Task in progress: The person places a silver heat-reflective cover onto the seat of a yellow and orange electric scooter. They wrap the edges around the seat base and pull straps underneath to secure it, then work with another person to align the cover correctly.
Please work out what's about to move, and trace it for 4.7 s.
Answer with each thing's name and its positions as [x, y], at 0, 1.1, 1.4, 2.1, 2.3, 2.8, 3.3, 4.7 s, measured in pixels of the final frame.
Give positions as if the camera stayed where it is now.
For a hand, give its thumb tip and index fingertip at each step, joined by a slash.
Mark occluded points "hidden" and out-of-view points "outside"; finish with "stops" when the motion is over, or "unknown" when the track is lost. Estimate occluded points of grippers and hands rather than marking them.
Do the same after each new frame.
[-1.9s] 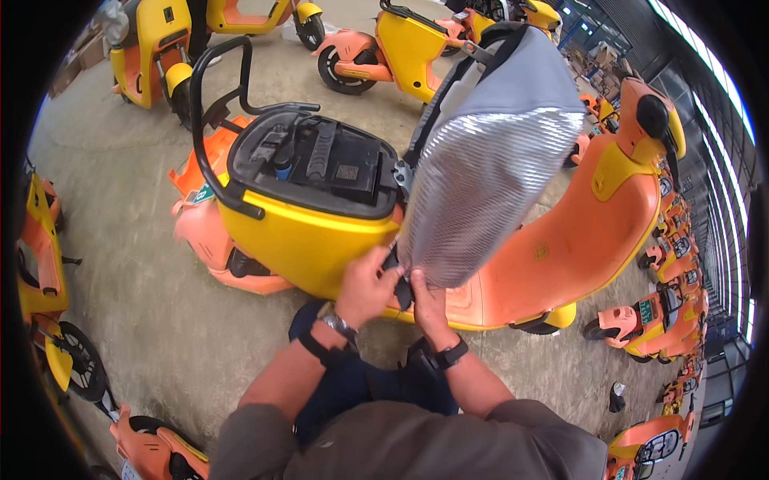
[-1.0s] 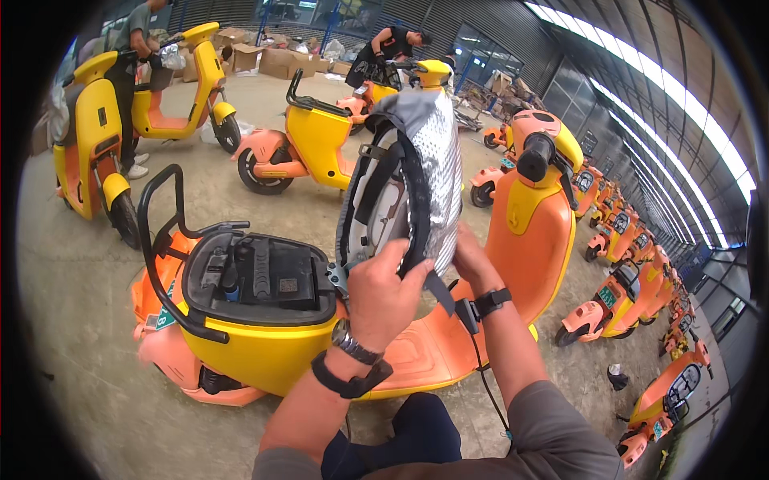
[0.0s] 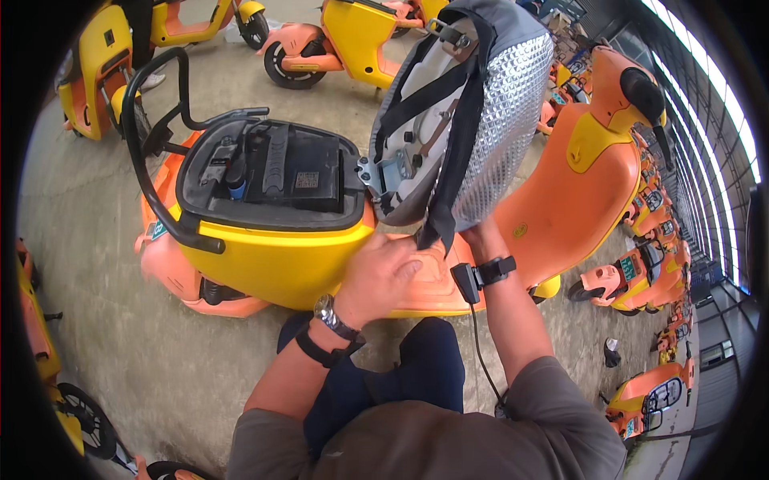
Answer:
silver reflective seat cover: [495, 120] [408, 97] [403, 92] [399, 87] [388, 88] [365, 82] [393, 103] [385, 97]
left hand: [416, 268]/[414, 253] [370, 237]/[365, 236] [366, 240]/[365, 234] [362, 237]/[353, 242] [358, 241]/[352, 240] [364, 238]/[357, 237] [364, 236]/[349, 250] [335, 210]/[335, 207]
right hand: [465, 183]/[450, 178] [437, 183]/[425, 181] [425, 189]/[415, 182] [407, 198]/[406, 191] [399, 205]/[395, 201] [350, 232]/[344, 237] [383, 222]/[375, 217] [355, 219]/[346, 220]

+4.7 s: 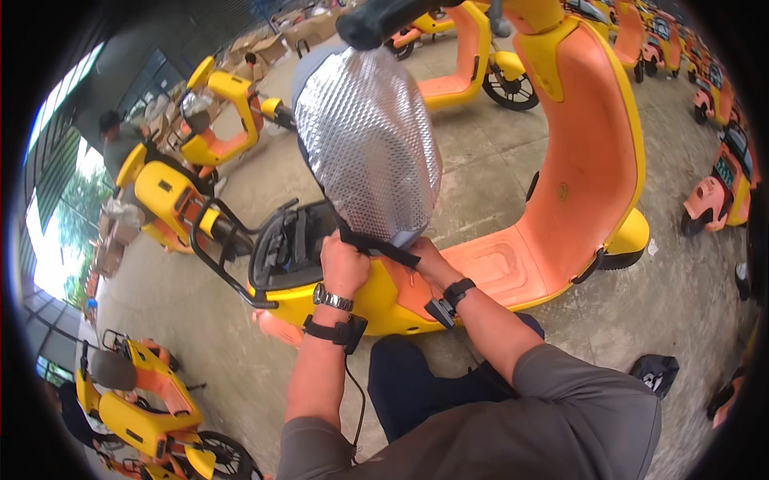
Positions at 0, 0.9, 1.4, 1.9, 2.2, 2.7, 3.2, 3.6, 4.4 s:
silver reflective seat cover: [367, 146] [400, 132] [406, 123] [419, 120] [415, 116] [410, 124] [398, 141] [393, 152] [389, 146]
left hand: [363, 253]/[363, 251] [349, 203]/[355, 204] [375, 212]/[356, 209] [380, 228]/[380, 227] [402, 232]/[375, 232] [367, 246]/[364, 247] [379, 256]/[369, 251] [373, 253]/[365, 250] [373, 251]/[369, 255]
right hand: [400, 249]/[395, 252] [439, 177]/[426, 174] [438, 175]/[426, 172] [433, 175]/[423, 172] [440, 180]/[429, 176] [460, 210]/[454, 199] [421, 250]/[415, 225] [392, 270]/[388, 265] [387, 273]/[383, 262]

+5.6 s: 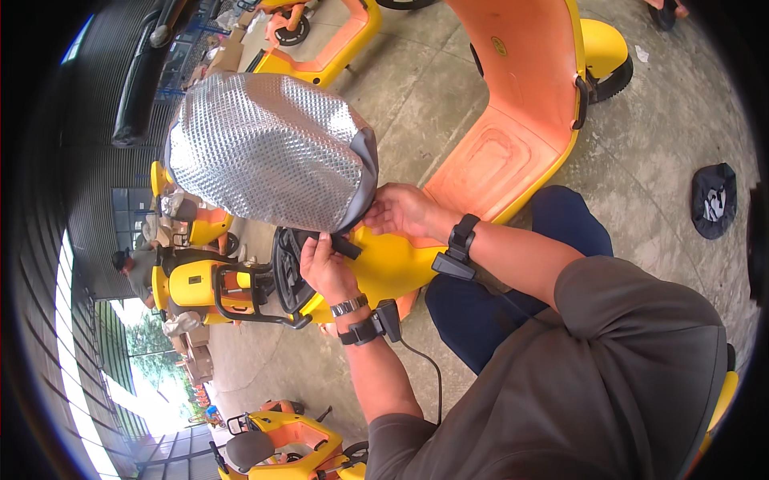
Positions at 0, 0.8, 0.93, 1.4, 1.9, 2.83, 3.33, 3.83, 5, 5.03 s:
silver reflective seat cover: [272, 152] [271, 151] [267, 152] [266, 151] [268, 149] [256, 146] [295, 140] [276, 206] stops
left hand: [324, 234]/[327, 233] [325, 233]/[329, 237] [325, 235]/[328, 236] [326, 234]/[328, 236] [354, 227]/[339, 225] [374, 221]/[370, 217] [385, 230]/[384, 220] [429, 353]/[416, 345] outside/[597, 12] outside/[597, 10]
right hand: [378, 195]/[372, 203] [376, 200]/[376, 209] [379, 198]/[379, 209] [378, 203]/[380, 209] [385, 200]/[386, 205] [463, 194]/[468, 198] [727, 291]/[723, 303] unknown

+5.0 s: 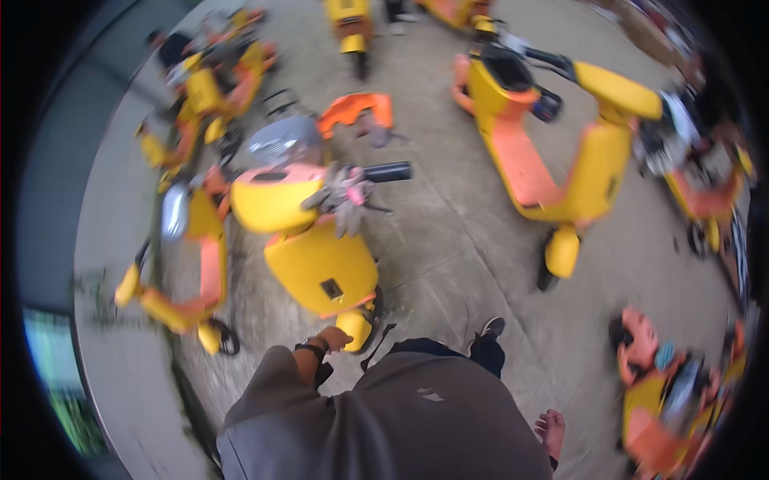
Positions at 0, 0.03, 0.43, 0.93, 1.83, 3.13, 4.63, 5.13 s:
silver reflective seat cover: [284, 144] [284, 144] [284, 144] [284, 144] [284, 144] [282, 174] [281, 145] [303, 144]
gray hinged scooter seat: hidden hidden hidden hidden hidden [283, 160] [284, 148] [294, 147]
left hand: [351, 342]/[345, 346] [354, 345]/[349, 349] [416, 391]/[417, 398] [429, 315]/[424, 322] [476, 263]/[480, 263] [275, 164]/[265, 186] [309, 159]/[313, 163] [306, 177]/[314, 186]
right hand: [547, 416]/[543, 418] [554, 402]/[551, 403] [542, 255]/[543, 259] [480, 174]/[482, 182] [342, 123]/[349, 127] [268, 166]/[275, 178] [245, 129]/[251, 135] [262, 132]/[266, 138]

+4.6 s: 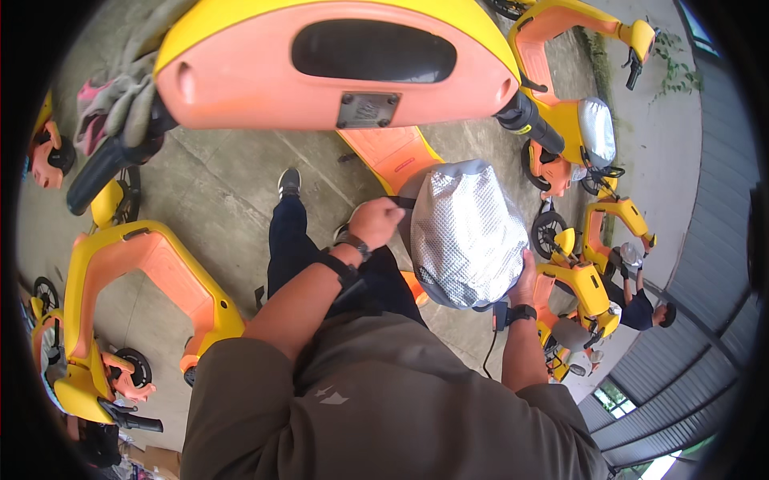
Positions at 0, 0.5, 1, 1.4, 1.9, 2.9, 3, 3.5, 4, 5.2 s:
silver reflective seat cover: [466, 234] [463, 242] [478, 240] [479, 239] [483, 226] [467, 236] [465, 237] [461, 236] [459, 234] [462, 225]
gray hinged scooter seat: [457, 228] [444, 232] [448, 239] [453, 244] [455, 236] hidden hidden hidden hidden hidden
left hand: [406, 215]/[399, 211] [411, 189]/[398, 180] [439, 192]/[435, 185] [445, 204]/[448, 199] [444, 175]/[446, 168] [409, 164]/[412, 163] [407, 166]/[411, 164] [410, 171]/[412, 171] [412, 172]/[408, 172] [424, 178]/[413, 177]
right hand: [525, 251]/[515, 243] [499, 249]/[492, 242] [495, 252]/[489, 247] [492, 250]/[482, 252] [489, 251]/[482, 248] [467, 213]/[459, 217] [464, 209]/[456, 212] [452, 207]/[447, 205] [451, 207]/[447, 209] [456, 202]/[457, 206]

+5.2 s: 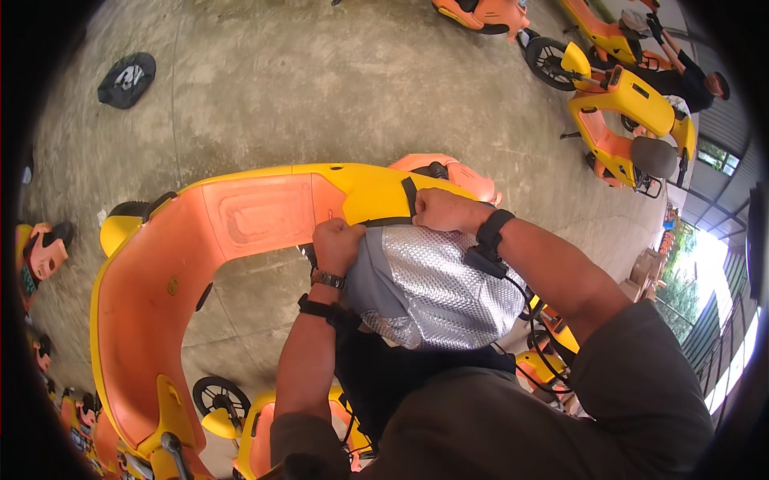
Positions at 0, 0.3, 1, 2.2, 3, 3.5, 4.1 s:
silver reflective seat cover: [433, 286] [434, 287] [426, 298] [436, 281] [412, 240] [399, 211] [430, 230]
left hand: [360, 227]/[349, 237] [363, 226]/[360, 230] [353, 222]/[346, 222] [359, 219]/[363, 219] [355, 187]/[338, 193] [298, 222]/[286, 225] [365, 257]/[350, 225]
right hand: [415, 218]/[421, 214] [424, 220]/[421, 214] [397, 238]/[405, 227] [399, 237]/[406, 230] [525, 354]/[505, 350] outside [503, 475]/[503, 466]

